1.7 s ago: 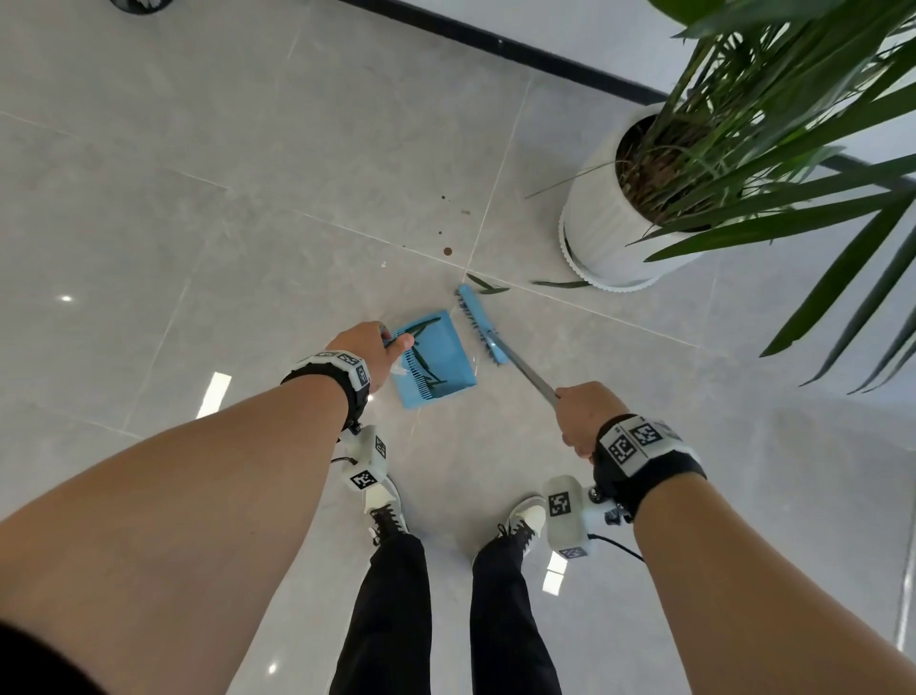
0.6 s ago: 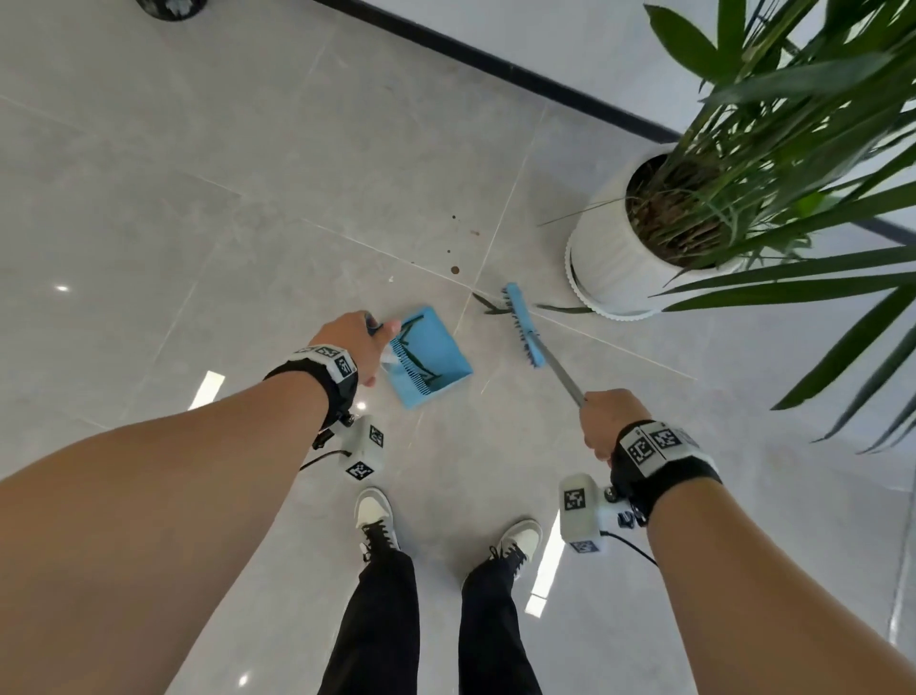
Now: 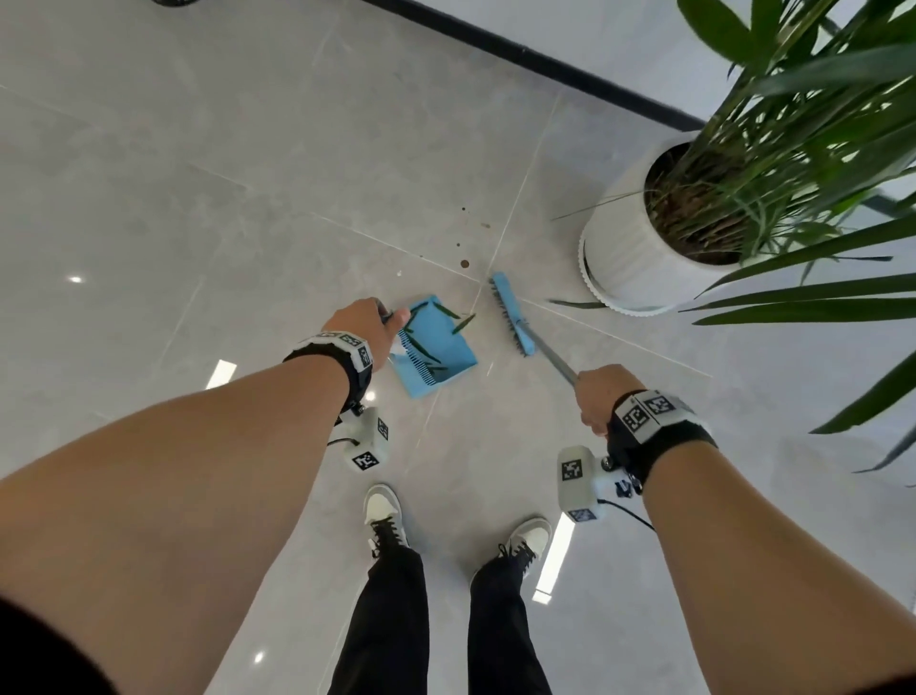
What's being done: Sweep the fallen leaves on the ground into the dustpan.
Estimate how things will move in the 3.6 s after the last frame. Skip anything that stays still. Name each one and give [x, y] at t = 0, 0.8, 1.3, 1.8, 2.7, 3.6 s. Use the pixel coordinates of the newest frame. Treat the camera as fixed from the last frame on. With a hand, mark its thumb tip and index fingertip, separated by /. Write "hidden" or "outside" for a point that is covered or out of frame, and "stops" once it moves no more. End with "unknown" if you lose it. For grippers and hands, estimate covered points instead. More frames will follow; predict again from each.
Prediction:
blue broom with gray handle: [527, 330] [481, 311] [476, 305] [506, 286] [537, 324] [503, 295]
bunch of green leaves: [419, 344] [421, 337] [416, 330] [418, 327] [420, 332] [405, 313]
long green leaf: [577, 304] [577, 304] [577, 304] [577, 304] [550, 313] [438, 350]
right hand: [575, 384]/[583, 386] [565, 365]/[562, 368] [565, 360]/[561, 359] [587, 364]/[579, 355] [582, 378]/[592, 373] [558, 371]/[554, 370]

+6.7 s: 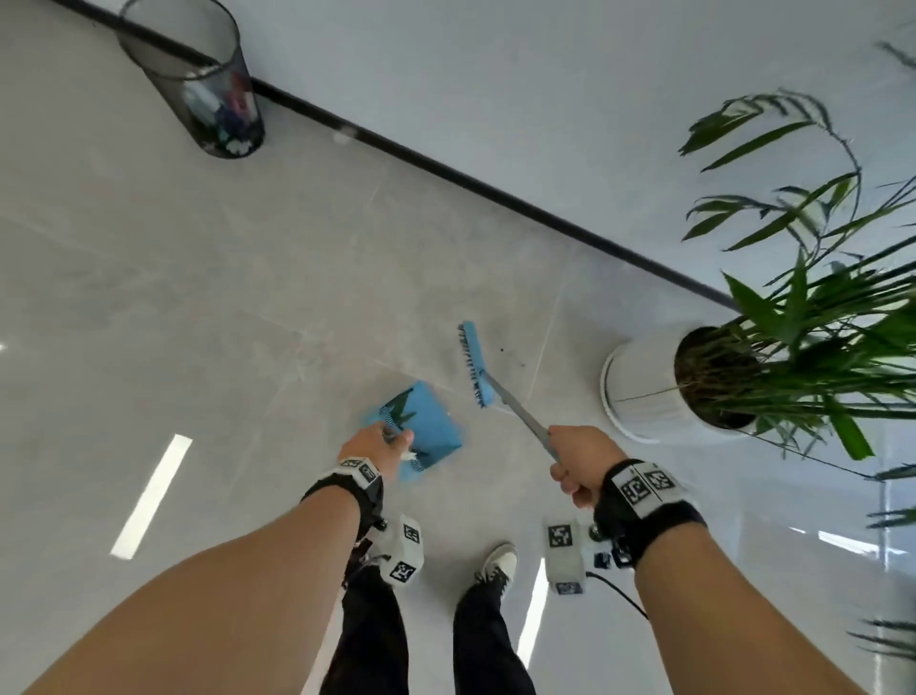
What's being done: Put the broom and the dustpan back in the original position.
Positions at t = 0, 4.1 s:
blue broom with gray handle: [492, 383] [398, 14]
blue dustpan: [418, 428] outside
left hand: [410, 431]/[396, 446] outside
right hand: [550, 450]/[545, 450] outside

